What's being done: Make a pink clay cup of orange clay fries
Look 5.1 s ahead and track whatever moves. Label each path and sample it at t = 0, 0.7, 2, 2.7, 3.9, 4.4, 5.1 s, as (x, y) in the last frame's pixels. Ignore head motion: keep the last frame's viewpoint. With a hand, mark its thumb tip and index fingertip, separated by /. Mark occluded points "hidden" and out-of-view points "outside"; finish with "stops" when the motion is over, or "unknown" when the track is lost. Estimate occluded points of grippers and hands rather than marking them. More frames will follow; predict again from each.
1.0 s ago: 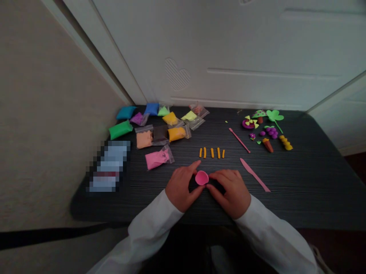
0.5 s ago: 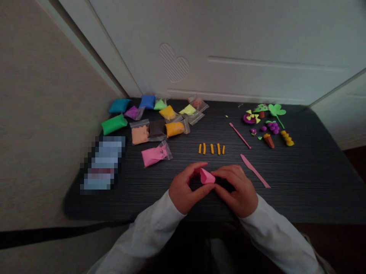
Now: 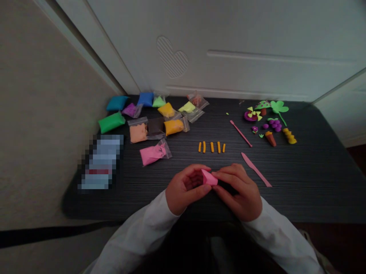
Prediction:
pink clay cup: (209, 178) (209, 186) (204, 174) (205, 174) (200, 170) (207, 175) (208, 175)
left hand: (210, 189)/(211, 171) (203, 184)/(207, 178) (201, 179)/(203, 166) (205, 189)/(201, 164) (205, 183)/(200, 163) (205, 185)/(208, 169) (206, 185)/(207, 171)
right hand: (217, 188)/(213, 175) (216, 196)/(209, 180) (211, 186)/(210, 171) (211, 188)/(210, 173) (214, 182)/(213, 170) (212, 183)/(206, 175) (211, 185)/(205, 179)

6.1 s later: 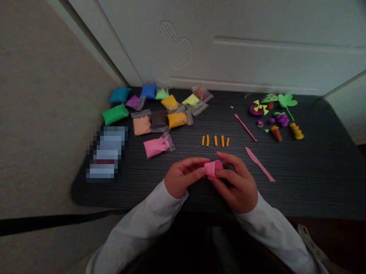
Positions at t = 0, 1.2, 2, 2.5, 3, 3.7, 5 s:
pink clay cup: (213, 168) (210, 168) (213, 171) (212, 172) (210, 172) (213, 177) (211, 169)
left hand: (205, 171)/(209, 161) (207, 174)/(210, 161) (208, 179)/(214, 166) (209, 179)/(211, 168) (206, 179)/(207, 165) (205, 183)/(208, 166) (210, 181)/(213, 163)

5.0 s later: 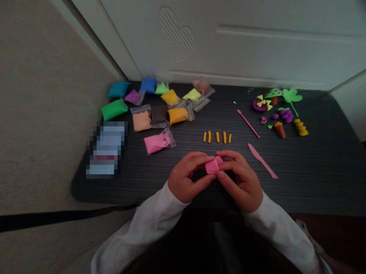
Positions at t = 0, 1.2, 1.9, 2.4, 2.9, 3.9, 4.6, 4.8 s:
pink clay cup: (214, 165) (217, 168) (217, 163) (213, 163) (214, 156) (209, 160) stops
left hand: (212, 178)/(216, 159) (216, 181)/(220, 166) (211, 174)/(220, 164) (209, 172)/(213, 159) (208, 163)/(202, 152) (206, 167)/(209, 162) (207, 168)/(208, 164) (207, 169)/(209, 165)
right hand: (220, 176)/(215, 172) (222, 169)/(219, 167) (220, 169)/(218, 165) (217, 173)/(215, 164) (218, 171)/(220, 160) (213, 170)/(209, 163) stops

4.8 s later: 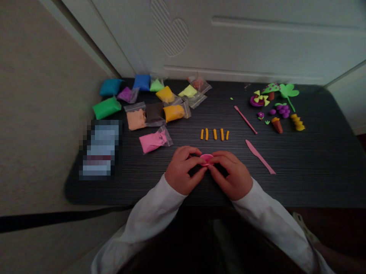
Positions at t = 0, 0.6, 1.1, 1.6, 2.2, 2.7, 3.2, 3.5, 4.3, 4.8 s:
left hand: (205, 167)/(207, 163) (204, 166)/(207, 162) (203, 166)/(207, 164) (203, 168)/(208, 166) (201, 170)/(198, 147) (201, 171)/(203, 148) (204, 169)/(208, 150) stops
right hand: (211, 167)/(207, 162) (210, 167)/(207, 162) (211, 169)/(206, 163) (214, 170)/(209, 165) (216, 171)/(213, 154) (216, 171)/(212, 155) stops

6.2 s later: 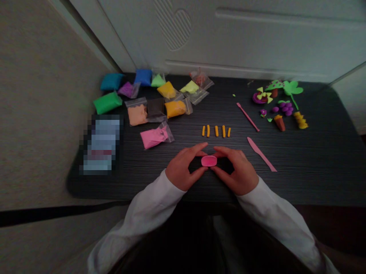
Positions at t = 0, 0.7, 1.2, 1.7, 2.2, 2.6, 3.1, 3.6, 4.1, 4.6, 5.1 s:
pink clay cup: (209, 161) (209, 162) (209, 161) (211, 156) (210, 157) (211, 160) (211, 158) (204, 153) stops
left hand: (205, 168)/(208, 145) (202, 166)/(203, 147) (201, 165)/(204, 148) (207, 167)/(203, 143) (213, 170)/(205, 141) (212, 172)/(206, 142) (213, 173)/(206, 141) (206, 158)/(203, 139) (207, 159)/(205, 143) stops
right hand: (215, 167)/(214, 149) (218, 166)/(214, 151) (218, 166)/(214, 152) (218, 166)/(221, 147) (216, 168)/(220, 146) (217, 169)/(219, 148) (217, 169)/(220, 147) (218, 167)/(218, 156) (217, 163)/(213, 157) (217, 165)/(211, 157) (214, 158)/(210, 150)

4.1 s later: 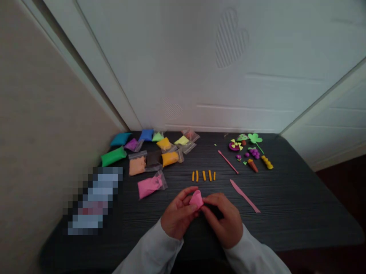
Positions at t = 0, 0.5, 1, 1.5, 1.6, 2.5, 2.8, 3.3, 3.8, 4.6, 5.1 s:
left hand: (197, 204)/(195, 188) (197, 205)/(194, 188) (199, 205)/(197, 185) (196, 201)/(193, 183) (195, 200)/(192, 182) (196, 202)/(193, 185) (195, 202)/(192, 185) (193, 200)/(190, 185) stops
right hand: (206, 208)/(202, 202) (205, 210)/(200, 202) (203, 203)/(200, 195) (204, 205)/(200, 192) (203, 208)/(197, 194) (205, 209)/(197, 195) (201, 213)/(194, 196) (198, 215)/(193, 193) (197, 218)/(192, 194) (195, 220)/(191, 194) (194, 224)/(192, 193)

